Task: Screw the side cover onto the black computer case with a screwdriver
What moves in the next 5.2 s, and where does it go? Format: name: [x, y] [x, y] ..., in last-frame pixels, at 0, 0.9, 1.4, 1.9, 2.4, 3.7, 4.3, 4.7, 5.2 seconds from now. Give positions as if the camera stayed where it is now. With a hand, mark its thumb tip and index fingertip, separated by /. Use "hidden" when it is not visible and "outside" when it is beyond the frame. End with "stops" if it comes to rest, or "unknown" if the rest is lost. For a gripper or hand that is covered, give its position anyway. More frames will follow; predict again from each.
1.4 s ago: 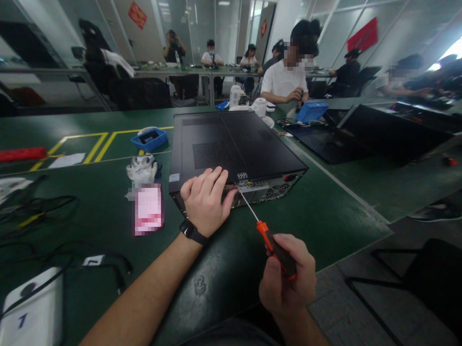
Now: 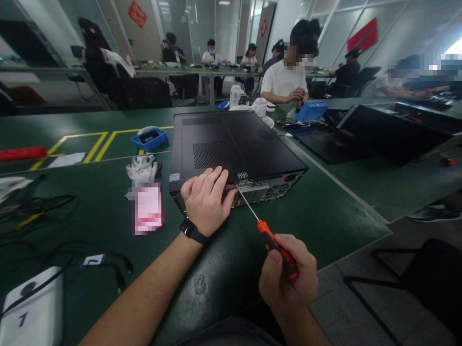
orange and black screwdriver: [263, 229] [263, 230] [263, 229] [263, 229] [264, 229] [264, 228] [265, 228] [266, 227] [272, 217]
right hand: [270, 253]/[278, 239] [270, 252]/[278, 237] [274, 254]/[280, 236] [271, 257]/[278, 240] [272, 255]/[279, 238] [273, 257]/[277, 237] [274, 253]/[280, 236] [276, 253]/[279, 235] [289, 227]/[286, 220]

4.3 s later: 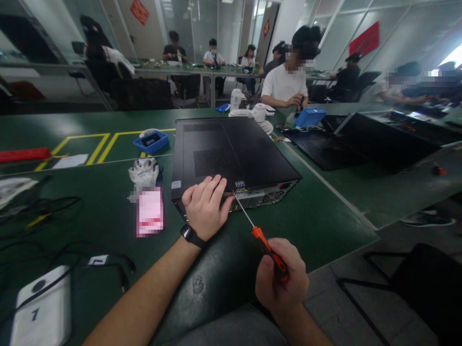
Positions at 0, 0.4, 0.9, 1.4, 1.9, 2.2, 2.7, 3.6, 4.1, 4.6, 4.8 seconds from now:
orange and black screwdriver: [258, 235] [259, 234] [264, 226] [259, 234] stops
right hand: [265, 257]/[270, 243] [267, 258]/[270, 242] [278, 236]/[276, 230] [270, 258]/[270, 242] [264, 257]/[268, 244] [264, 252]/[269, 243] [267, 256]/[270, 243] [265, 253]/[268, 244] [264, 254]/[268, 243] [263, 257]/[269, 243] [262, 258]/[267, 246]

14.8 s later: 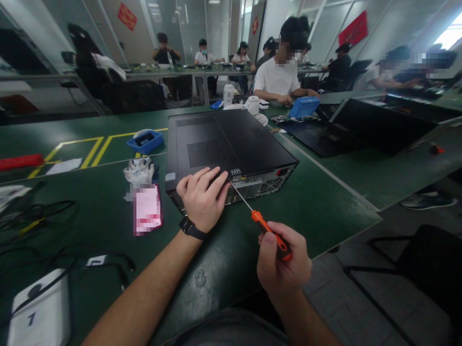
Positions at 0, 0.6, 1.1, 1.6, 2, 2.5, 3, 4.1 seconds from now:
left hand: [225, 185]/[227, 173] [223, 183]/[233, 181] [224, 183]/[231, 181] [226, 182]/[228, 178] [225, 183]/[227, 177] [227, 182]/[231, 180] stops
right hand: [265, 234]/[269, 224] [265, 238]/[267, 228] [264, 244]/[265, 228] [267, 239]/[268, 228] [268, 237]/[268, 225] [267, 233]/[271, 222] [267, 237]/[271, 226] [265, 239]/[265, 230]

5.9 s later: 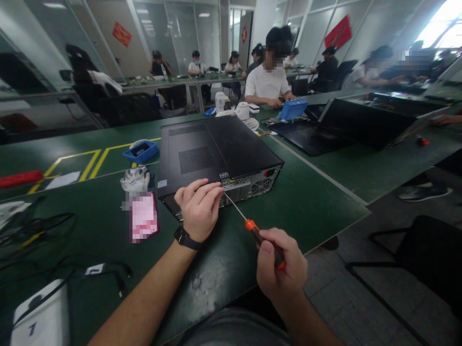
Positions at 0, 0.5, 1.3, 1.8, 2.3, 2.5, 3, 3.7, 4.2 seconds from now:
orange and black screwdriver: [251, 227] [254, 241] [241, 251] [239, 251] [239, 253] [238, 253] [234, 256] stops
small dark screw: hidden hidden hidden hidden [201, 251] [201, 252] [198, 256] [193, 261] [193, 261]
left hand: [220, 192]/[223, 190] [213, 230]/[215, 232] [203, 250]/[204, 253] [204, 251]/[205, 252] [205, 254]/[205, 251] [206, 254]/[205, 251] [206, 248]/[203, 244] [155, 204]/[150, 195] unknown
right hand: [262, 243]/[260, 235] [264, 242]/[260, 243] [252, 252]/[248, 251] [251, 253]/[247, 253] [250, 253]/[248, 253] [250, 253]/[247, 253] [249, 257]/[241, 255] [286, 188]/[296, 179] [276, 158]/[269, 170]

